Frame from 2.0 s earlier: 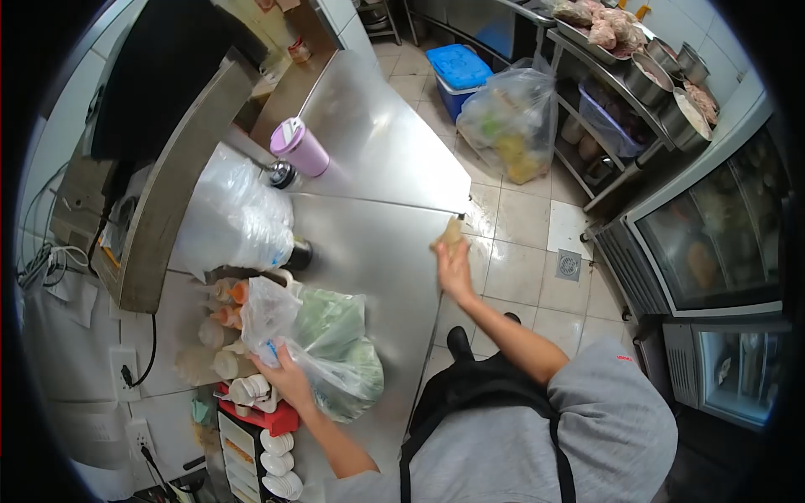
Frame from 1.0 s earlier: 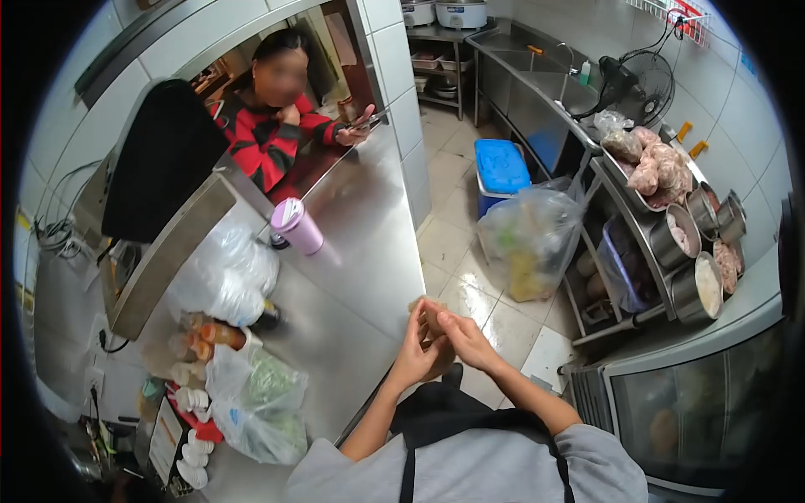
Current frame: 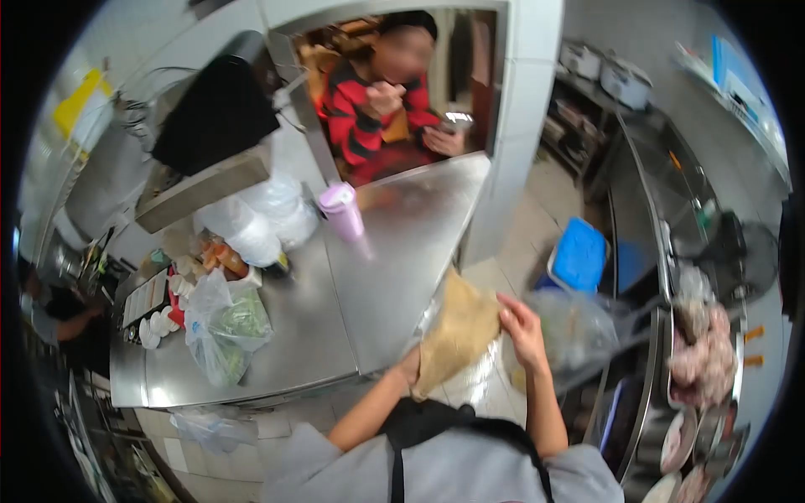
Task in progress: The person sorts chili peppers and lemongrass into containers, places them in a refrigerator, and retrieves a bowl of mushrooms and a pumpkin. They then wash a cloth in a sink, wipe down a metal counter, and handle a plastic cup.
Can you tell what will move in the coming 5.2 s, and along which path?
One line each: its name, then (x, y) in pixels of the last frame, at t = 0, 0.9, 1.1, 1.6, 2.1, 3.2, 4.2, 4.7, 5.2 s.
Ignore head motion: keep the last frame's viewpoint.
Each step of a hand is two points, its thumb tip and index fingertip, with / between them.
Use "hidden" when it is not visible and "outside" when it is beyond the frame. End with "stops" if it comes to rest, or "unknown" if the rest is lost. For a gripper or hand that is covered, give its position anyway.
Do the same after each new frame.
tan cleaning cloth: (458, 331) (403, 365) (403, 361) (389, 367) (361, 369) (354, 342) (397, 366) (419, 368) (431, 363)
left hand: (436, 327)/(455, 330) (375, 376)/(383, 364) (382, 376)/(378, 358) (355, 375)/(356, 378) (323, 378)/(321, 373) (339, 363)/(322, 334) (372, 373)/(384, 366) (394, 375)/(407, 369) (419, 362)/(429, 354)
right hand: (502, 311)/(501, 293) (436, 332)/(428, 320) (436, 330)/(428, 318) (431, 327)/(425, 314) (406, 329)/(400, 314) (388, 322)/(375, 320) (413, 344)/(404, 346) (453, 344)/(443, 342) (513, 290)/(497, 297)

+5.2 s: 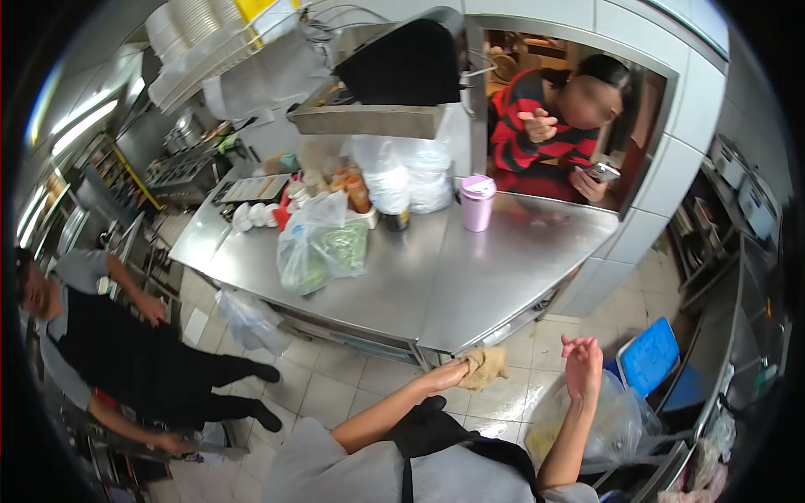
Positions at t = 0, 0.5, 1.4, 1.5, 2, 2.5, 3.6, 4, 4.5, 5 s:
tan cleaning cloth: (484, 367) (469, 356) (446, 342) (445, 344) (439, 347) (440, 353) (406, 378) (387, 409) (409, 340) (402, 344)
left hand: (476, 359)/(487, 359) (460, 349)/(470, 344) (436, 337)/(448, 330) (436, 339)/(448, 331) (425, 348)/(438, 339) (428, 366)/(444, 344) (417, 346)/(428, 319) (471, 346)/(487, 321) (386, 345)/(390, 327) (381, 340)/(379, 339)
right hand: (589, 337)/(573, 337) (619, 315)/(586, 340) (541, 354)/(546, 354) (543, 353)/(544, 355) (485, 330)/(477, 328) (458, 341)/(445, 337) (404, 359)/(396, 348) (397, 364)/(389, 351) (410, 340)/(404, 314) (420, 347)/(407, 324)

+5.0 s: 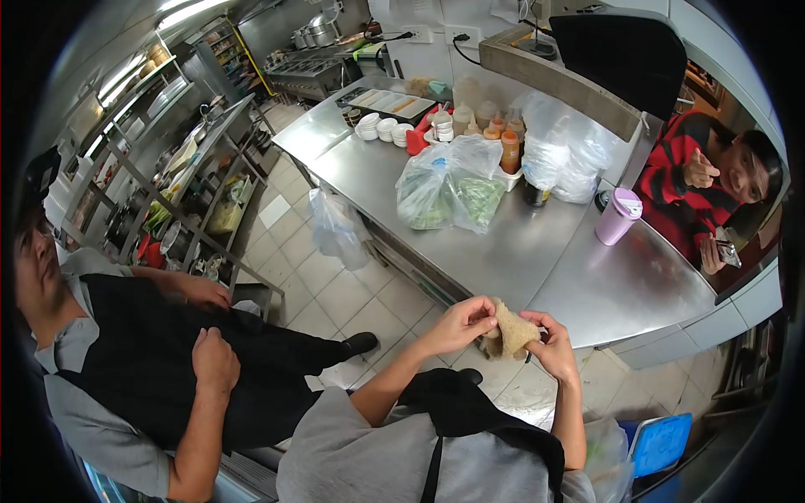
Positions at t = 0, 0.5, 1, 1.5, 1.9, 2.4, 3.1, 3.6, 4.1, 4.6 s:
tan cleaning cloth: (511, 332) (511, 332) (520, 329) (558, 327) (571, 339) (587, 367) (587, 387) (577, 392) (593, 370) (592, 370)
left hand: (494, 319)/(491, 317) (514, 318)/(513, 314) (520, 312)/(518, 309) (528, 320)/(528, 315) (543, 325)/(546, 320) (565, 380)/(576, 372) (578, 352)/(591, 377) (578, 389)/(591, 380) (568, 369)/(585, 358) (578, 337)/(580, 337)
right hand: (525, 342)/(523, 314) (525, 341)/(526, 325) (545, 324)/(545, 317) (593, 318)/(592, 316) (608, 322)/(606, 322) (632, 338)/(629, 337) (642, 361)/(638, 356) (612, 391)/(599, 382) (628, 400)/(630, 389) (625, 397)/(628, 388)

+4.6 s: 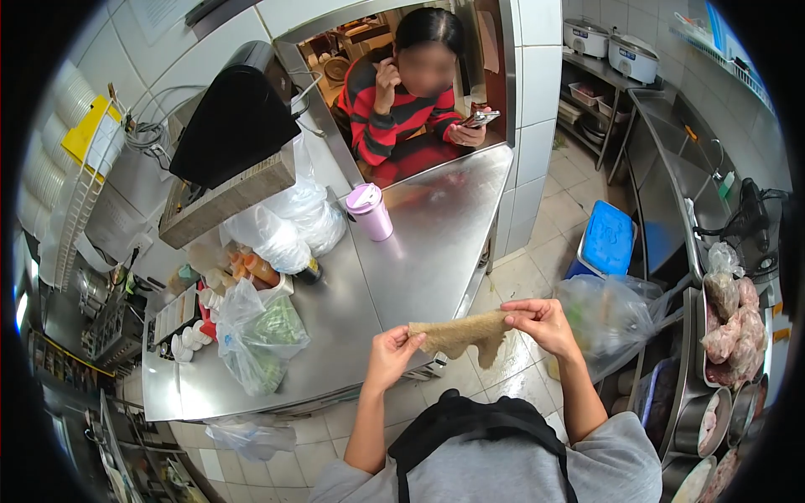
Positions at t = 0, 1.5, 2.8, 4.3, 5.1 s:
tan cleaning cloth: (463, 336) (386, 283) (362, 306) (368, 284) (389, 345)
left hand: (424, 334)/(427, 330) (346, 307)/(342, 303) (319, 303)/(313, 300) (318, 365)/(318, 360) (326, 362)/(326, 357)
right hand: (509, 315)/(504, 305) (434, 250)/(427, 244) (394, 254)/(383, 253) (379, 294)/(362, 288) (400, 359)/(393, 355)

